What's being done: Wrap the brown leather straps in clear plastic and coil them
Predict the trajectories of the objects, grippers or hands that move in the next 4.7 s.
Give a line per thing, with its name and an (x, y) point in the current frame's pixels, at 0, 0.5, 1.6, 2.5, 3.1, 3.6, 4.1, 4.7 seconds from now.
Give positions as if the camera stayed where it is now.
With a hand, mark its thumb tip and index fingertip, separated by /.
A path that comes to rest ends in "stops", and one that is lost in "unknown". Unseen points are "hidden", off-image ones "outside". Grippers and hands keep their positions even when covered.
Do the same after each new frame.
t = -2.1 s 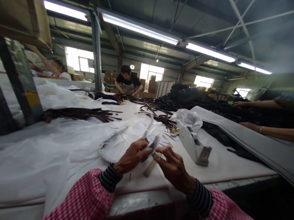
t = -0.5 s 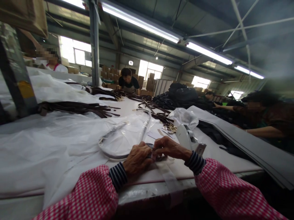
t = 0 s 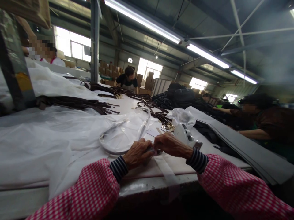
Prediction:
coiled strap wrapped in plastic: (150, 147) (154, 146) stops
left hand: (155, 152)/(153, 150) (158, 157)/(157, 158) (160, 162)/(158, 162) (160, 160)/(156, 161) (160, 162)/(158, 162) (157, 156)/(155, 154) (155, 156)/(155, 155) (158, 159)/(156, 159)
right hand: (157, 147)/(155, 150) (160, 153)/(158, 156) (164, 158)/(162, 160) (161, 155)/(159, 158) (160, 157)/(165, 160) (162, 150)/(163, 151) (160, 148)/(160, 156) (161, 153)/(161, 159)

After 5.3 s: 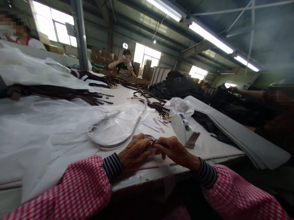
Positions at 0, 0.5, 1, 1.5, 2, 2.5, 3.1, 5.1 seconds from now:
coiled strap wrapped in plastic: (150, 141) (150, 142) (149, 143) (143, 131) (150, 132) (146, 133) (145, 134) (140, 133)
left hand: (153, 151)/(150, 152) (154, 153)/(151, 153) (154, 153)/(149, 153) (146, 136)/(143, 135) (149, 137)/(147, 136) (147, 134)/(146, 129) (146, 142)/(147, 139) (147, 137)/(144, 135)
right hand: (154, 146)/(154, 151) (154, 150)/(155, 152) (153, 151)/(154, 153) (157, 140)/(158, 149) (150, 142)/(150, 143) (157, 136)/(156, 141) (150, 138)/(149, 133) unknown

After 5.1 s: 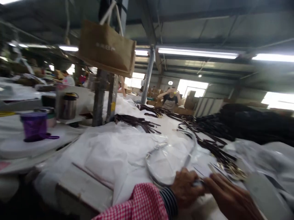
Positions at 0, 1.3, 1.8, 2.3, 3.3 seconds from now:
coiled strap wrapped in plastic: (197, 183) (204, 197) (205, 198) (202, 190) (196, 175)
piece of clear tape: hidden hidden hidden outside (220, 188)
left hand: (208, 193)/(202, 189) (206, 208)/(204, 209) (207, 208)/(205, 211) unknown

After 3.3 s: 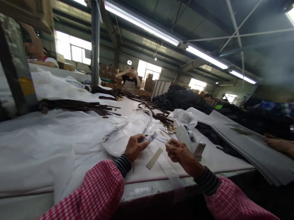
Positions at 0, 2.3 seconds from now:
coiled strap wrapped in plastic: (147, 139) (151, 146)
left hand: (150, 141)/(148, 142) (160, 147)/(156, 148)
right hand: (165, 144)/(170, 148) (155, 145)/(154, 144)

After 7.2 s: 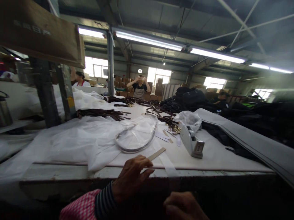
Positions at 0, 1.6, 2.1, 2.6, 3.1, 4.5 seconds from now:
long translucent plastic strip: (170, 169) (193, 160) (186, 160) (151, 163) (151, 164) (147, 135)
left hand: (153, 172)/(153, 169) (154, 148)/(154, 150) (145, 130)/(148, 131) (136, 146)/(135, 141) (146, 158)/(145, 156) (144, 139)/(141, 144)

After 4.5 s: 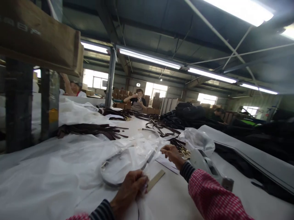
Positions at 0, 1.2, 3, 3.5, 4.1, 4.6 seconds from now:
long translucent plastic strip: (153, 166) (151, 178) (145, 184) outside outside outside
brown leather strap with gold clasp: hidden hidden hidden (169, 192) (161, 203) (164, 188)
left hand: (149, 174)/(145, 183) (149, 187)/(147, 194) (149, 179)/(148, 184) outside outside outside
right hand: (161, 149)/(161, 153) (149, 170)/(148, 171) unknown

